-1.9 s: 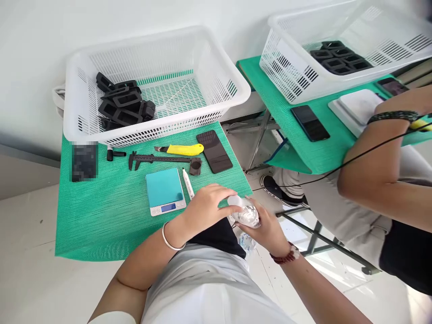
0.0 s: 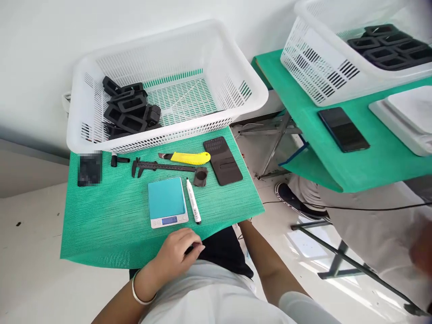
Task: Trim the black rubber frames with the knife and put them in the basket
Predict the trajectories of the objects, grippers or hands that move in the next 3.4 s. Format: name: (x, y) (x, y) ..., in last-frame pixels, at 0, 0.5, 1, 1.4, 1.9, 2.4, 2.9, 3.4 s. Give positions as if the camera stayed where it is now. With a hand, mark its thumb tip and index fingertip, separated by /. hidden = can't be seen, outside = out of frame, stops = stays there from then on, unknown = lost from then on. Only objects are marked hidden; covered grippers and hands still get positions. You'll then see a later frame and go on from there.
black rubber frame: hidden hidden hidden hidden (131, 107) (110, 86) (155, 197) (162, 203)
left hand: (201, 246)/(202, 249) (188, 229)/(192, 231) (142, 210)/(145, 206) (92, 128)/(99, 118) (124, 119)/(124, 111) (103, 101)/(103, 93) (143, 213)/(145, 198) (127, 210)/(125, 193)

